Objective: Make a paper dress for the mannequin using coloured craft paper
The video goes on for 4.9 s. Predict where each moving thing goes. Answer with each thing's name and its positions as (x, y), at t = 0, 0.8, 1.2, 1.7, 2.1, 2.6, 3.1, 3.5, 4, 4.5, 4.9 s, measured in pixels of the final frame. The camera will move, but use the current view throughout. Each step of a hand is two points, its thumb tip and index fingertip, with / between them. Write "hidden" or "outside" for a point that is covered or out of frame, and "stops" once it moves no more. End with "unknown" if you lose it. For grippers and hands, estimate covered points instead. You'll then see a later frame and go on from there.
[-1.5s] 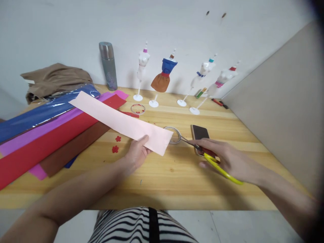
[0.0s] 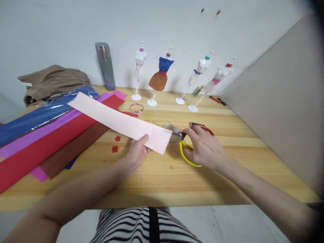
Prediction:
scissors with yellow and red handles: (185, 139) (181, 137) (181, 137) (180, 138) (180, 139) (179, 138) (179, 139) (178, 138) stops
right hand: (186, 144)/(182, 133) (182, 138)/(176, 129) (186, 137)/(176, 131) (184, 139)/(178, 134) (181, 141)/(178, 134) (181, 140)/(173, 130) (183, 138)/(172, 130) (180, 137)/(170, 129) stops

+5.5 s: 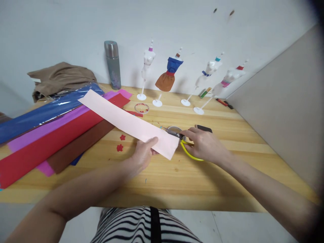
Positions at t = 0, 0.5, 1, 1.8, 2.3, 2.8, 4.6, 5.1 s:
light pink crepe paper strip: (129, 124) (128, 124) (129, 125) (130, 125) (130, 124) (130, 124) (131, 124) (130, 115)
scissors with yellow and red handles: (183, 139) (181, 137) (182, 137) (179, 138) (178, 139) (178, 138) (175, 134) (178, 115)
left hand: (160, 137)/(156, 132) (159, 137)/(156, 131) (160, 137)/(156, 132) (161, 138)/(157, 132) (162, 138)/(155, 130) (161, 139)/(154, 129) (145, 128)/(140, 123) unknown
right hand: (186, 141)/(177, 133) (183, 140)/(173, 130) (187, 138)/(175, 130) (183, 142)/(170, 131) (182, 142)/(171, 131) (183, 139)/(172, 132) (182, 138)/(170, 128) (177, 120)/(171, 108)

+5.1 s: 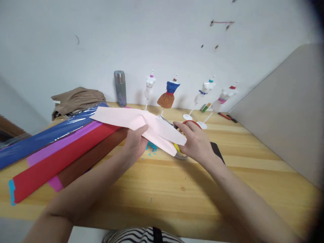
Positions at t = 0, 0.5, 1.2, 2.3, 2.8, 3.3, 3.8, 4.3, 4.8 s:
light pink crepe paper strip: (135, 131) (135, 122) (142, 119) (149, 121) (150, 122) (150, 123) stops
right hand: (179, 136)/(172, 125) (176, 136)/(168, 128) (182, 136)/(173, 125) (188, 136)/(177, 122) (185, 136)/(176, 121) (185, 134)/(176, 122) (184, 135)/(176, 122) (182, 136)/(176, 123) (185, 133)/(175, 124)

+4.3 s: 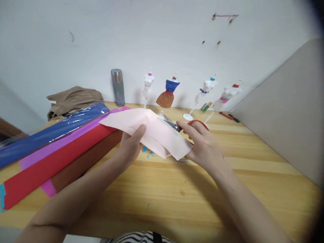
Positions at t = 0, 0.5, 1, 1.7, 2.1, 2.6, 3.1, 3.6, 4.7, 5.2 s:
light pink crepe paper strip: (149, 126) (148, 127) (147, 128) (147, 124) (147, 124) (147, 126) (148, 126) (149, 124) (140, 132) (140, 131)
scissors with yellow and red handles: (181, 130) (179, 130) (179, 130) (181, 128) (181, 129) (181, 129) (183, 130) (183, 129) (181, 152) (180, 154)
left hand: (149, 124)/(144, 117) (149, 127)/(144, 118) (136, 120)/(140, 116) (138, 115)/(138, 106) (139, 116)/(136, 105) (142, 118)/(138, 107) (142, 118)/(137, 107) (141, 117)/(135, 108) (134, 115)/(134, 100) (135, 116)/(134, 101)
right hand: (182, 138)/(175, 124) (185, 134)/(174, 125) (184, 134)/(173, 126) (180, 135)/(176, 124) (182, 133)/(175, 123) (183, 133)/(175, 122) (184, 133)/(176, 124) (181, 135)/(176, 125) (194, 153)/(170, 160) (188, 156)/(169, 163)

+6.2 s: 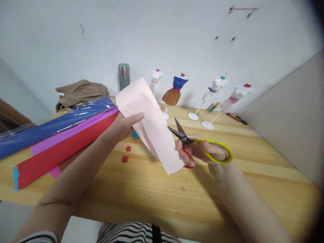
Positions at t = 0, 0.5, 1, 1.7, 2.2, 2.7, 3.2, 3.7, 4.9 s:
light pink crepe paper strip: (150, 120) (151, 122) (151, 121) (150, 121) (147, 116) (140, 112) (141, 109) (143, 111) (155, 124)
scissors with yellow and red handles: (191, 144) (189, 145) (189, 145) (188, 146) (189, 148) (192, 153) (191, 134) (188, 133) (194, 121)
left hand: (151, 115)/(150, 97) (152, 116)/(155, 99) (152, 115)/(153, 97) (150, 115)/(150, 98) (146, 112)/(142, 91) (137, 103)/(132, 81) (131, 97)/(124, 78) (138, 104)/(131, 87) (148, 113)/(144, 100)
right hand: (204, 143)/(178, 150) (203, 143)/(177, 152) (202, 144)/(176, 152) (198, 143)/(176, 152) (188, 157)/(179, 154) (186, 164)/(185, 159) (188, 135)/(181, 125) (186, 134)/(180, 122) (185, 135)/(178, 122)

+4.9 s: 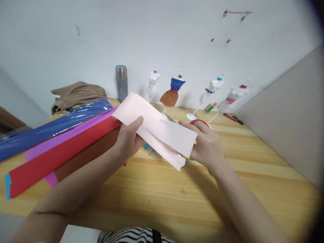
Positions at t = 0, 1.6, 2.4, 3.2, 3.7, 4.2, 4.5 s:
light pink crepe paper strip: (153, 126) (152, 127) (154, 127) (140, 115) (134, 138) (135, 141) (135, 141)
scissors with yellow and red handles: (192, 123) (172, 123) (171, 122) (190, 123) (172, 134) (169, 138) (170, 136)
left hand: (146, 116)/(142, 102) (144, 114)/(152, 110) (137, 110)/(144, 103) (128, 108)/(131, 101) (117, 146)/(124, 149) (142, 127)/(138, 128) (144, 135)/(136, 133)
right hand: (183, 137)/(177, 124) (176, 137)/(169, 128) (183, 135)/(170, 126) (185, 134)/(179, 124) (166, 144)/(163, 135) (163, 146)/(160, 134) (171, 138)/(165, 134)

